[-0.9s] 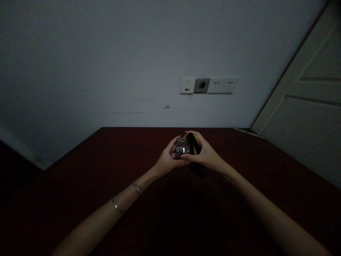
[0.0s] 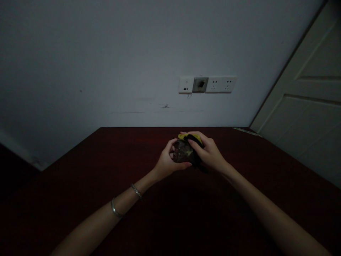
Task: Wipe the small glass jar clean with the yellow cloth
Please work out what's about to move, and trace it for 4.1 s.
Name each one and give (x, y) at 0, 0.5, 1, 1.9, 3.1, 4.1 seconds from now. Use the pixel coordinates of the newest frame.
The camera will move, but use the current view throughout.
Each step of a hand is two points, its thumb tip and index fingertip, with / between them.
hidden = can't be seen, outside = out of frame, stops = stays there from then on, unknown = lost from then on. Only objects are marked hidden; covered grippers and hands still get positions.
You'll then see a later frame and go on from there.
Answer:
small clear glass jar: (183, 151) (178, 152) (177, 146) (178, 154) (180, 150) (181, 150)
yellow cloth with black trim: (195, 144) (183, 149) (181, 154) (187, 153) (196, 148) (196, 143)
left hand: (192, 165)/(180, 141) (189, 163)/(179, 140) (186, 160)/(175, 139) (192, 167)/(180, 142) (189, 162)/(179, 143) (187, 157)/(183, 146)
right hand: (189, 141)/(184, 134) (185, 155)/(176, 143) (184, 160)/(172, 150) (187, 158)/(177, 150) (188, 147)/(185, 140) (191, 142)/(186, 134)

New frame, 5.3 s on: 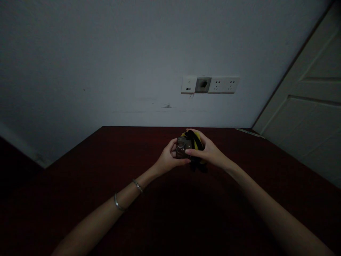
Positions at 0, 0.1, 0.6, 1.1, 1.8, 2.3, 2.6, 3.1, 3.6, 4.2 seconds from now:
small clear glass jar: (183, 148) (183, 147) (183, 152) (180, 141) (183, 152) (183, 152) (179, 149) (180, 147) (183, 150) (177, 152)
yellow cloth with black trim: (196, 144) (195, 144) (191, 145) (193, 145) (193, 146) (195, 145) (189, 151) (204, 139) (204, 141) (207, 138)
left hand: (191, 162)/(183, 141) (190, 161)/(182, 141) (192, 166)/(183, 141) (186, 154)/(180, 140) (193, 167)/(186, 142) (194, 167)/(186, 143) (190, 158)/(183, 143) (174, 146)/(186, 149) (174, 145)/(188, 152) (164, 140)/(189, 153)
right hand: (186, 151)/(186, 131) (186, 149)/(185, 131) (190, 149)/(180, 138) (187, 162)/(171, 155) (193, 146)/(182, 135) (187, 149)/(183, 133) (187, 155)/(177, 144) (206, 125)/(199, 123) (207, 123)/(197, 128) (215, 120)/(194, 127)

